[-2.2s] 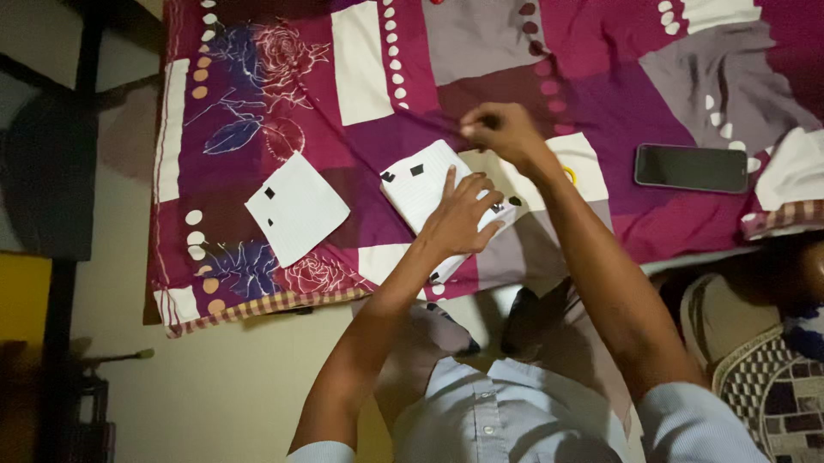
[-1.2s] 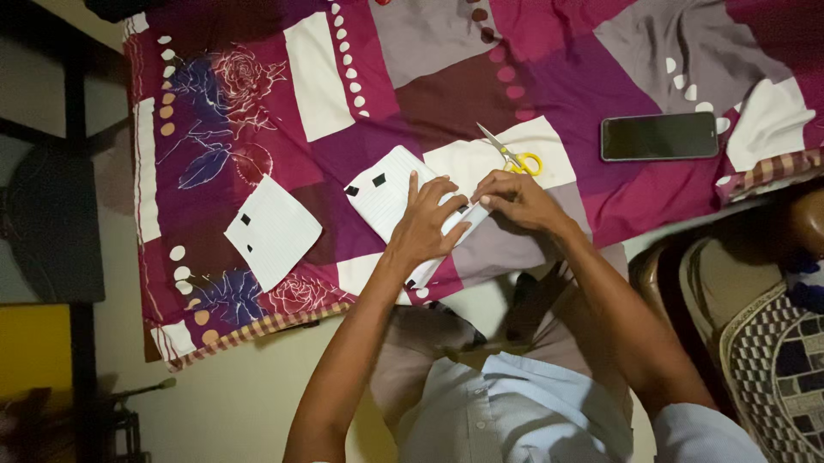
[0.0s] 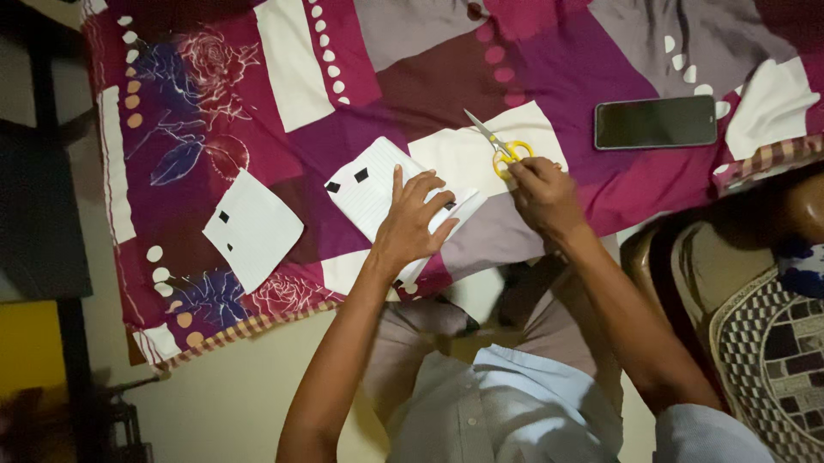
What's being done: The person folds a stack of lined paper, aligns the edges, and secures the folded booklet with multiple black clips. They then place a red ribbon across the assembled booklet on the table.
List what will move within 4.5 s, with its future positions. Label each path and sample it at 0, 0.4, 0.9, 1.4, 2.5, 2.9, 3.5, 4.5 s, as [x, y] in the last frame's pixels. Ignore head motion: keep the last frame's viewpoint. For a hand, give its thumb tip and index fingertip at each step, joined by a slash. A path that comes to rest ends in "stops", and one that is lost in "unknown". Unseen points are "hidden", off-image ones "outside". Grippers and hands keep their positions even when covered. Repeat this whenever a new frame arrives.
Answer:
left hand: [454, 225]/[451, 203] [454, 223]/[452, 201] [455, 228]/[451, 199] [453, 218]/[451, 192] [444, 224]/[451, 203] [446, 224]/[447, 211] [444, 226]/[446, 210] [440, 234]/[443, 216]
right hand: [510, 179]/[512, 168] [513, 193]/[508, 178] [464, 201]/[459, 198] [451, 194]/[447, 190] [460, 218]/[454, 199] [499, 193]/[498, 182] [487, 183]/[488, 179] [444, 210]/[438, 209]

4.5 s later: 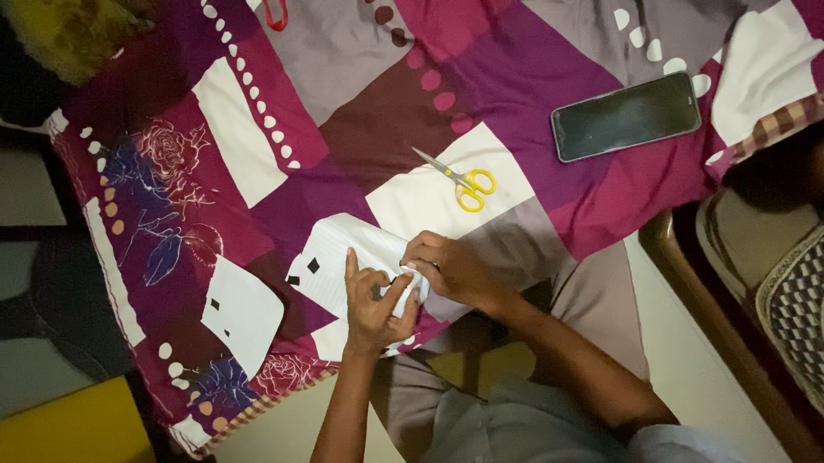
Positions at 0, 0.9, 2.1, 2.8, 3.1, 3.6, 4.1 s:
left hand: [413, 293]/[410, 277] [412, 290]/[410, 274] [414, 283]/[409, 267] [405, 296]/[392, 269] [370, 342]/[357, 314] [396, 311]/[387, 301] [391, 293]/[388, 291]
right hand: [413, 264]/[407, 263] [440, 277]/[398, 265] [437, 261]/[404, 249] [442, 256]/[425, 235] [436, 287]/[410, 276] [414, 291]/[392, 287] [407, 288]/[391, 275]

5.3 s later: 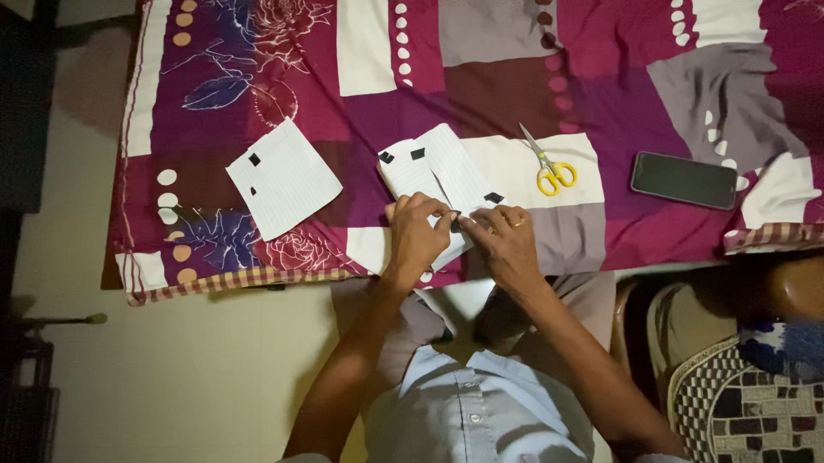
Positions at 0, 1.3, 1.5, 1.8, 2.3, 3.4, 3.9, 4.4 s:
left hand: [453, 215]/[448, 214] [458, 214]/[450, 206] [458, 214]/[452, 211] [448, 218]/[458, 210] [437, 230]/[455, 209] [444, 219]/[436, 186] [445, 220]/[447, 181] [442, 218]/[447, 179]
right hand: [475, 236]/[462, 216] [479, 242]/[466, 210] [477, 242]/[468, 210] [476, 243]/[464, 213] [471, 247]/[465, 212] [452, 233]/[450, 199] [445, 242]/[450, 203] [459, 236]/[458, 202]

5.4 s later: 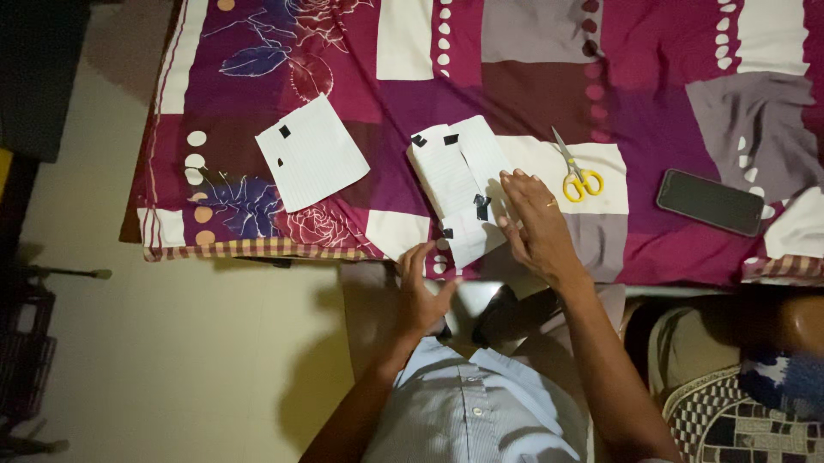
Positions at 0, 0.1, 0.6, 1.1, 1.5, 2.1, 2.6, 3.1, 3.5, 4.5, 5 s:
box wrapped in lined paper: [466, 185] [464, 186] [461, 180] [463, 179] [463, 182] [464, 183] [485, 181] [505, 174] [500, 177] [509, 175] [513, 176]
small piece of black tape: hidden hidden [519, 187] [520, 190] [520, 192] [518, 201] [542, 212] [550, 206] [540, 204] [556, 207] hidden
left hand: [458, 280]/[431, 242] [470, 284]/[440, 244] [449, 253]/[439, 252] [445, 269]/[444, 249] [447, 254]/[441, 255] [442, 253]/[435, 250] [445, 243]/[437, 240] [460, 253]/[448, 209] [460, 255]/[452, 211] [467, 243]/[452, 216] [472, 214]/[466, 187]
right hand: [501, 217]/[503, 178] [501, 217]/[503, 175] [524, 155]/[515, 162] [493, 161]/[509, 159] [477, 179]/[507, 163] [475, 187]/[496, 162] [504, 186]/[509, 179] [520, 177]/[519, 168] [519, 171]/[524, 172] [541, 251]/[574, 219] [519, 213]/[538, 176]

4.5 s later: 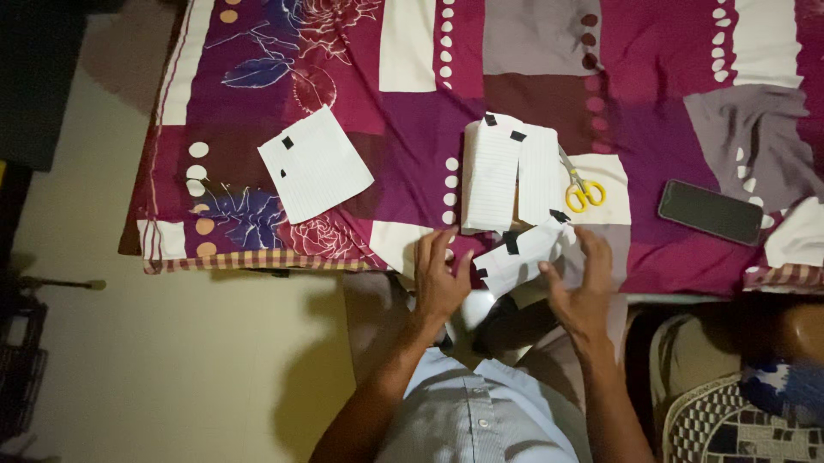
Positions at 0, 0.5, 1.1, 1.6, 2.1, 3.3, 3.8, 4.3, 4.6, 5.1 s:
left hand: [470, 251]/[455, 225] [475, 223]/[468, 196] [479, 220]/[460, 182] [484, 216]/[480, 178] [488, 220]/[483, 180] [490, 225]/[500, 211] [489, 226]/[503, 213] [482, 231]/[504, 213] [485, 236]/[503, 216] [472, 239]/[487, 208]
right hand: [544, 259]/[577, 228] [522, 222]/[541, 185] [507, 178]/[507, 170] [507, 185]/[510, 179] [525, 218]/[524, 212] [518, 235]/[518, 219] [516, 229]/[515, 217] [530, 223]/[526, 201] [516, 220]/[507, 187] [508, 225]/[504, 203]

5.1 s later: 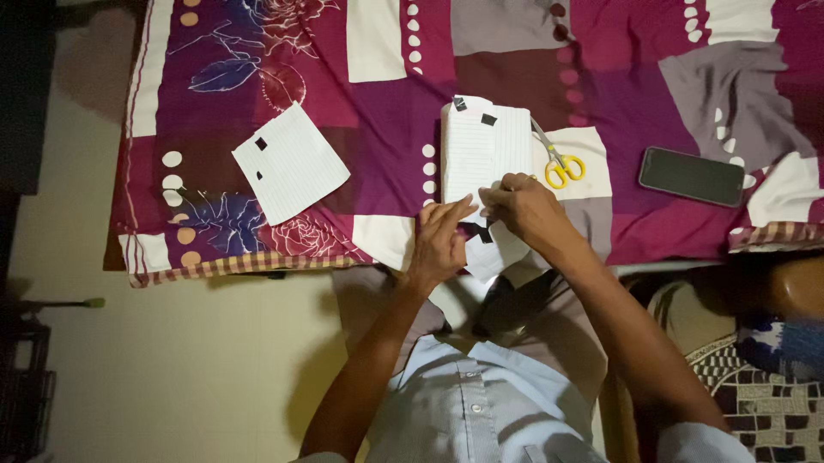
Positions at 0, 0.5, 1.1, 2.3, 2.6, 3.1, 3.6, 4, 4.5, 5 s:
left hand: [453, 232]/[465, 199] [481, 259]/[479, 248] [444, 226]/[450, 219] [439, 209]/[449, 199] [450, 211]/[456, 200] [460, 183]/[463, 165] [473, 166]/[486, 143] [474, 169]/[487, 142] [474, 170]/[486, 142] [472, 166]/[487, 135]
right hand: [488, 214]/[482, 192] [484, 215]/[483, 198] [485, 202]/[485, 191] [528, 158]/[534, 138] [505, 158]/[523, 135] [497, 161]/[512, 130] [501, 156]/[507, 128] [500, 152]/[490, 126] [501, 157]/[495, 127] [533, 136]/[533, 135]

